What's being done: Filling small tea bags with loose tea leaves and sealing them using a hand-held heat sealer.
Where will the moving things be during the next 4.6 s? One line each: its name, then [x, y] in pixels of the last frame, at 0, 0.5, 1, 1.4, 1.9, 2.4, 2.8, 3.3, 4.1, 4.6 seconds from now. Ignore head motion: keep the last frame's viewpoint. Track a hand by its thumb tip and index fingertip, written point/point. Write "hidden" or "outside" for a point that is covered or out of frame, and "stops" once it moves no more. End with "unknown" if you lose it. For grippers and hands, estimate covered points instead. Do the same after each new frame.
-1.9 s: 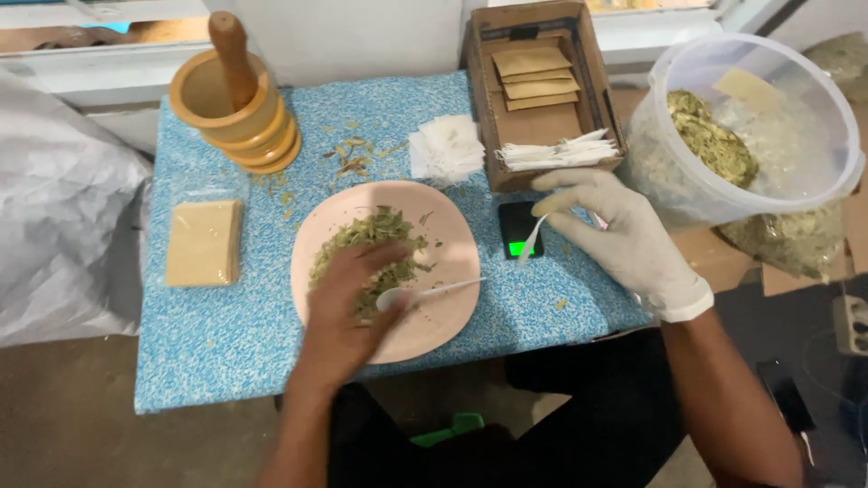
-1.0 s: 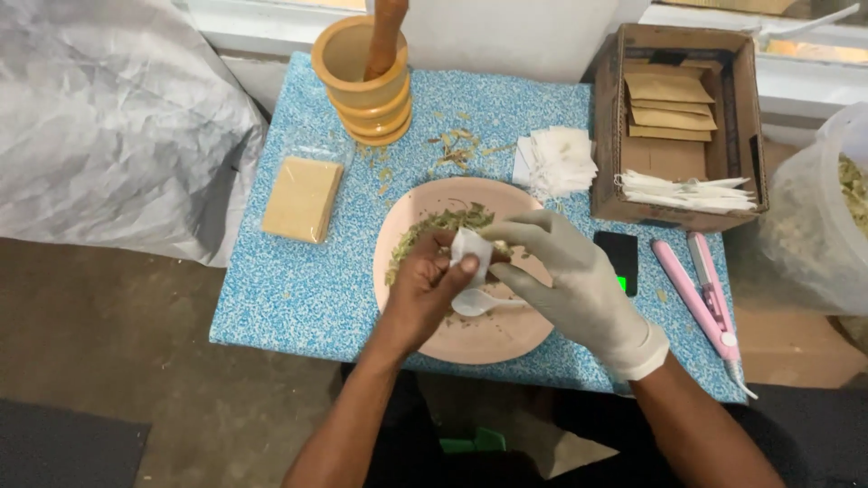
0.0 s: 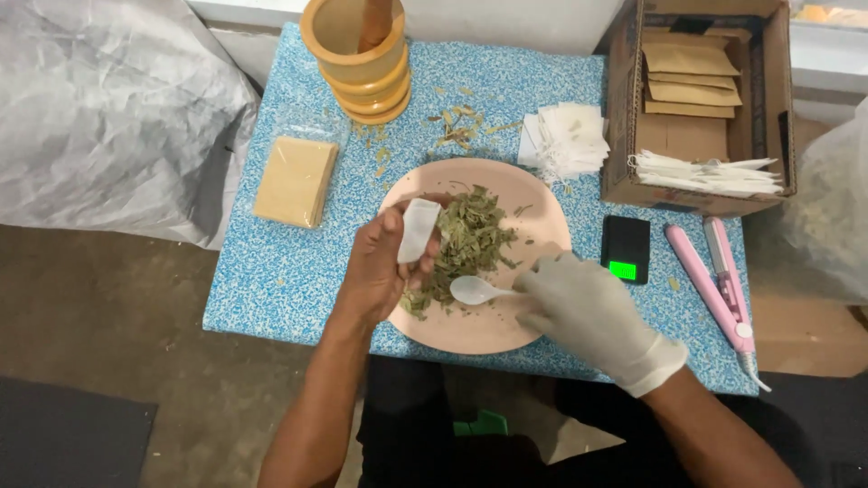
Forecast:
small white tea bag: [418, 229] [412, 243] [416, 255] [422, 261] [426, 268] [442, 272] [454, 272] [453, 262] [455, 268] [447, 261]
white plastic spoon: [486, 291] [528, 274] [500, 257] [495, 262] [518, 250] [516, 260] [506, 259] [481, 249] [471, 242] [504, 244]
left hand: [392, 208]/[438, 207] [424, 269]/[427, 211] [440, 286]/[434, 229] [446, 292]/[439, 235] [456, 296]/[444, 250] [471, 305]/[463, 243] [482, 305]/[472, 239] [470, 279]/[465, 234] [458, 283]/[464, 237] [443, 281]/[456, 232]
right hand: [531, 304]/[540, 300] [572, 259]/[580, 286] [532, 246]/[550, 261] [519, 257]/[517, 257] [553, 251]/[542, 244] [567, 261]/[547, 242] [551, 256]/[550, 249] [534, 238]/[524, 248] [589, 201]/[535, 230] [593, 224]/[595, 253]

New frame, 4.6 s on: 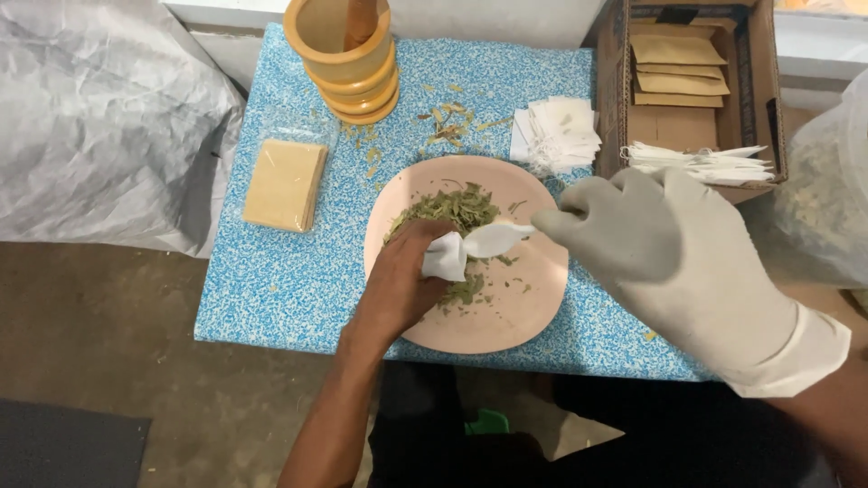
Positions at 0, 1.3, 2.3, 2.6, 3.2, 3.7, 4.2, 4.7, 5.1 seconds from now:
small white tea bag: [443, 258] [433, 272] [406, 240] [441, 235] [527, 239] [551, 264] [618, 229] [630, 227] [630, 229]
white plastic spoon: [500, 237] [525, 250] [486, 280] [497, 283] stops
left hand: [440, 278]/[451, 228] [468, 275]/[449, 258] [449, 240]/[411, 207] [473, 247]/[434, 198] [510, 259]/[511, 225] [540, 275]/[557, 258] [488, 246]/[487, 200] [396, 240]/[394, 200] [356, 236]/[349, 203]
right hand: [589, 214]/[592, 243] [575, 255]/[555, 229] [522, 277]/[521, 273] [483, 273]/[492, 236] [546, 241]/[551, 212] [569, 271]/[558, 239] [638, 227]/[641, 231] [671, 208]/[678, 210] [686, 277]/[736, 267]

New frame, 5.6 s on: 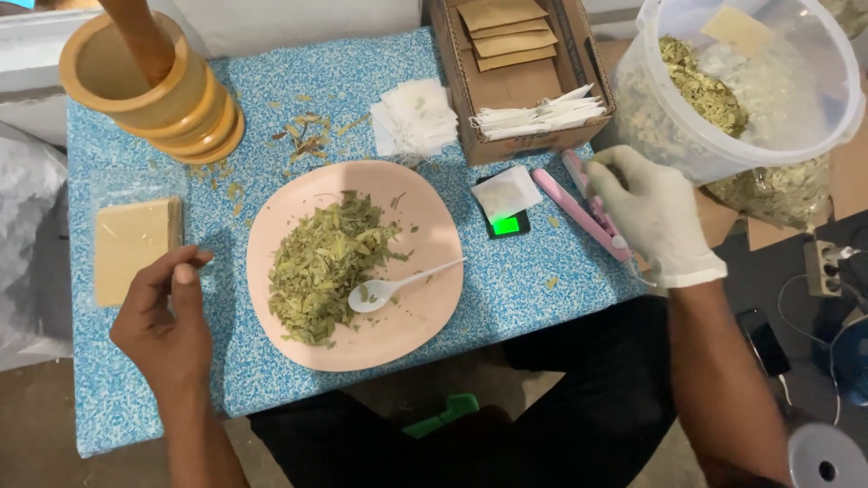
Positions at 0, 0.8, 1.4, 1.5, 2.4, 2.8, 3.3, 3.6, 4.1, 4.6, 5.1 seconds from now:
small white tea bag: [506, 192] [506, 192] [506, 192] [506, 192] [506, 192] [506, 193] [488, 179] [411, 240] [376, 263] [376, 268] [380, 250]
right hand: [594, 167]/[588, 176] [532, 181]/[560, 181] [537, 180]/[562, 182] [540, 170]/[572, 178] [553, 196]/[557, 220] [534, 194]/[540, 204] [519, 197]/[520, 193] [437, 250]/[443, 242] [410, 254]/[380, 210] [400, 255]/[384, 229] [434, 206]/[406, 188]

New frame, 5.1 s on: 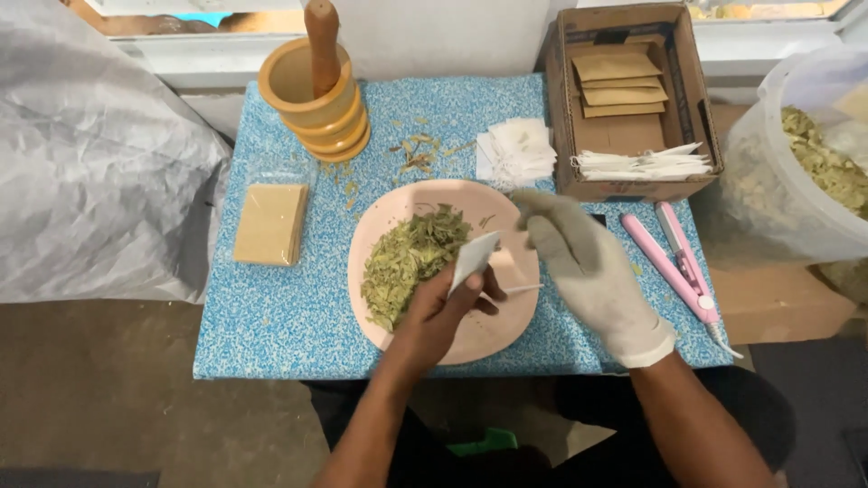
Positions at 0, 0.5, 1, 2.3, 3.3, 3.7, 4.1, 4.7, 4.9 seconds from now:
small white tea bag: [473, 259] [508, 254] [462, 245] [498, 266] [489, 283] [475, 289] [479, 279] stops
pink hand-held heat sealer: [674, 263] [674, 263] [672, 251] [533, 264] [529, 264] [517, 264] [513, 257] [506, 255] [505, 255]
left hand: [473, 275]/[493, 263] [512, 299]/[477, 224] [455, 264]/[468, 253] [484, 277]/[487, 242] [492, 288]/[470, 228] [481, 273]/[470, 236] [479, 264]/[475, 233] [473, 262]/[467, 227] [475, 268]/[463, 225]
right hand: [533, 228]/[509, 209] [527, 245]/[521, 190] [655, 244]/[686, 227] [522, 283]/[509, 246] [521, 280]/[513, 252] [506, 280]/[508, 253] [500, 274]/[508, 246] [492, 271]/[497, 244] [489, 273]/[492, 240]

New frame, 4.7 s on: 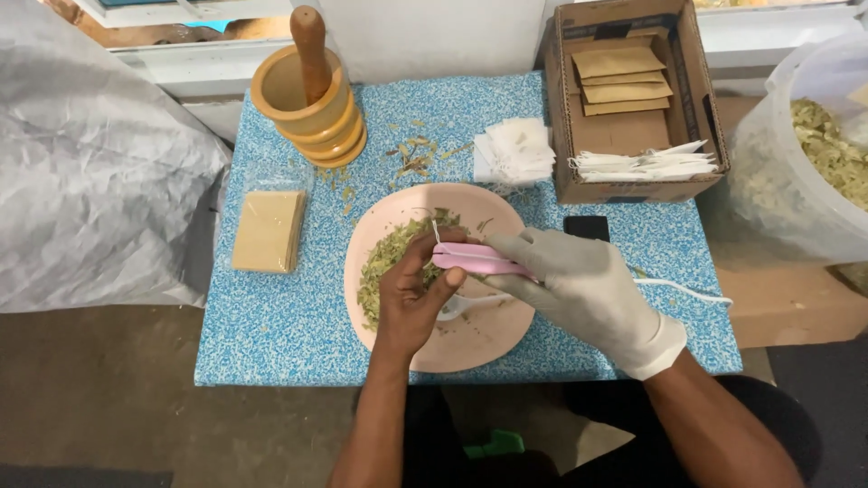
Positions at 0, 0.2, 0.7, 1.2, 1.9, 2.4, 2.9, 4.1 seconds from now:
small white tea bag: [468, 286] [468, 284] [460, 264] [511, 239] [528, 250] [524, 265] stops
pink hand-held heat sealer: [499, 262] [498, 261] [489, 246] [543, 218] [561, 241] stops
left hand: [463, 270]/[458, 233] [466, 276]/[455, 232] [450, 253]/[449, 238] [510, 224]/[506, 212] [528, 242]/[522, 234] [519, 253]/[511, 243] [521, 255]/[511, 244] [527, 249]/[519, 242]
right hand: [485, 278]/[490, 250] [481, 280]/[484, 247] [479, 271]/[482, 237] [537, 234]/[525, 213] [548, 251]/[544, 232] [542, 261]/[538, 236] [545, 260]/[537, 230] [550, 257]/[548, 229]

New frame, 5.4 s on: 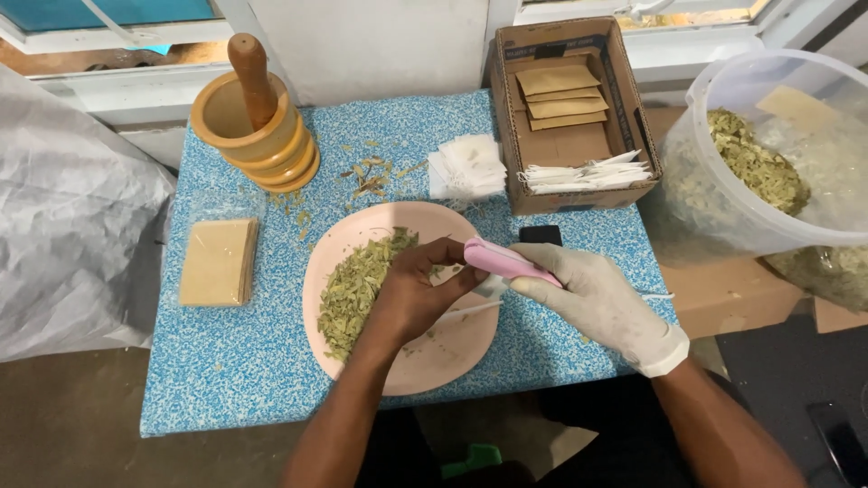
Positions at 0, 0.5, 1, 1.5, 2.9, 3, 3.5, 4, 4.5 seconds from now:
small white tea bag: [490, 285] [463, 265] [435, 263] [456, 296] [536, 153] [585, 104] [588, 175] [578, 178] [568, 180]
pink hand-held heat sealer: [522, 268] [564, 258] [623, 250] [620, 257] [629, 273] stops
left hand: [491, 271]/[482, 264] [455, 268]/[450, 260] [424, 264]/[421, 263] [440, 294]/[436, 287] [385, 257]/[391, 244] [372, 249]/[379, 242] [370, 243]/[380, 240] stops
right hand: [508, 281]/[507, 250] [541, 281]/[545, 234] [599, 266]/[632, 253] [599, 270]/[619, 255] [565, 186]/[548, 181] [595, 146]/[579, 144] [609, 174]/[602, 168] [585, 230]/[591, 169] [599, 213]/[592, 178]

